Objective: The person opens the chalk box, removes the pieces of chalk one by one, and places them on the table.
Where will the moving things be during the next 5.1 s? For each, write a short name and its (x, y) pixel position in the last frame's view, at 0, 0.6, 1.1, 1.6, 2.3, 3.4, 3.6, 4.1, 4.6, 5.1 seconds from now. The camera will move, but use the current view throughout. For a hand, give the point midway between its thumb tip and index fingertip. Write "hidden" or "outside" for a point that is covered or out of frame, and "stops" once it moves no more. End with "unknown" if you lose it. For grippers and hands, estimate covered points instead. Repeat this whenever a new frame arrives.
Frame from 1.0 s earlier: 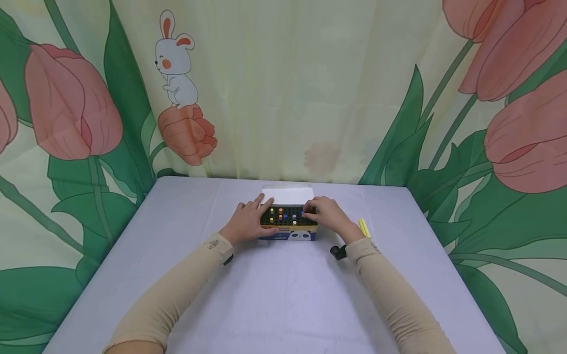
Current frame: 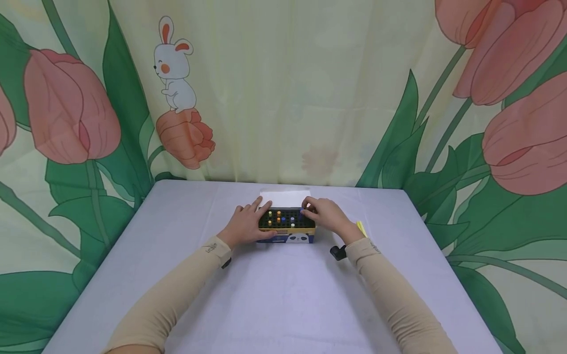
blue chalk stick: (302, 213) (302, 210) (306, 204) (314, 200) (338, 195) (352, 231) (354, 232) (356, 234) stops
right hand: (304, 212) (307, 204) (311, 196) (317, 191) (344, 183) (353, 221) stops

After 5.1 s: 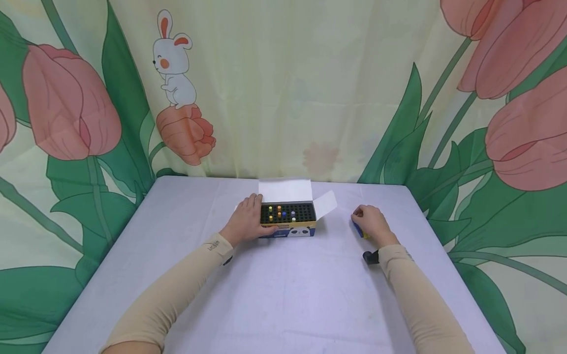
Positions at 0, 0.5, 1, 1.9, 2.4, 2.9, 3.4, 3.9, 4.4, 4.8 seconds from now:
pale green chalk stick: (293, 219) (293, 219) (293, 219) (292, 218) (294, 217) (296, 216) (315, 186) (353, 198) (356, 211) (354, 221)
right hand: (357, 216) (325, 190) (292, 215) (296, 220) (297, 217) (300, 208) (326, 179) (356, 181) (356, 197) (352, 204)

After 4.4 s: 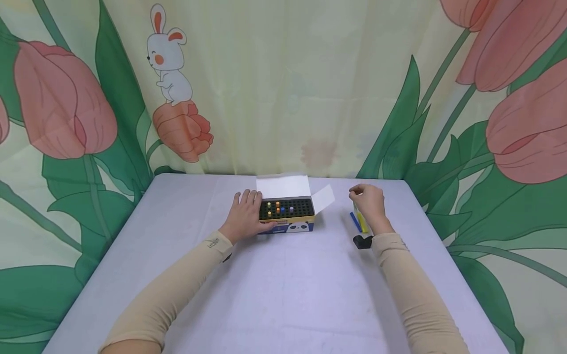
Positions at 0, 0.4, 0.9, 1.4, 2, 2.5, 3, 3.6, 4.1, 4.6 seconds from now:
pale green chalk stick: (355, 206) (353, 216) (353, 222) (354, 225) stops
right hand: (355, 192) (351, 200) (351, 212) (354, 215) (353, 202) (293, 201) (294, 212) stops

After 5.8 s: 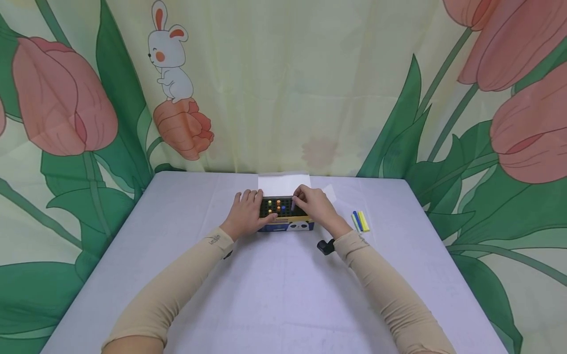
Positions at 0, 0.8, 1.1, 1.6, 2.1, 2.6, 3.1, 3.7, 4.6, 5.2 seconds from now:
lilac chalk stick: (293, 205) (303, 200) (308, 192) (316, 190) (335, 194) (342, 199) (347, 211) (351, 221) stops
right hand: (296, 198) (305, 186) (306, 184) (318, 181) (333, 179) (342, 185) (346, 197) (351, 209) (352, 214) (349, 201)

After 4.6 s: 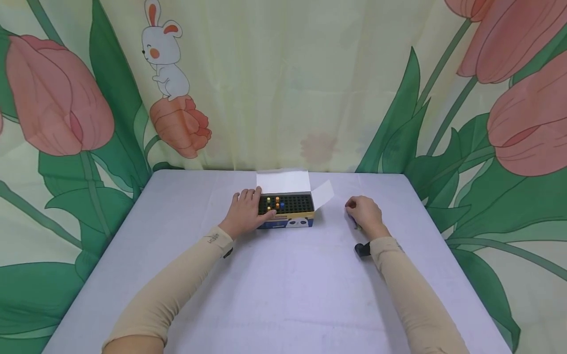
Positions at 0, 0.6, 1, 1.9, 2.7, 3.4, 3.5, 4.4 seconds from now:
right hand: (351, 209) (347, 196) (335, 176) (311, 181) (295, 193) (287, 204) stops

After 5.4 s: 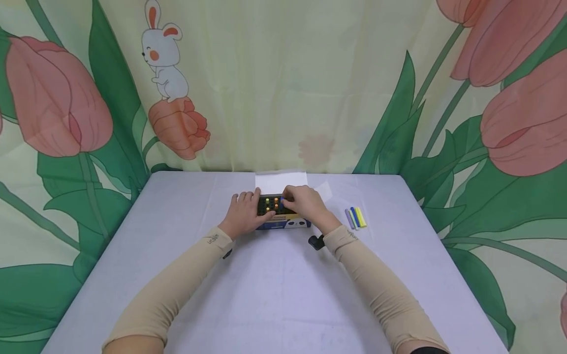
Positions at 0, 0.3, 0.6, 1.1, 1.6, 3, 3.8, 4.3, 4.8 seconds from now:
blue chalk stick: (283, 203) (283, 201) (285, 199) (298, 198) (306, 190) (339, 193) (358, 204) (365, 212) (367, 219)
right hand: (285, 201) (287, 195) (290, 192) (295, 185) (305, 181) (339, 179) (358, 193) (366, 202) (368, 208)

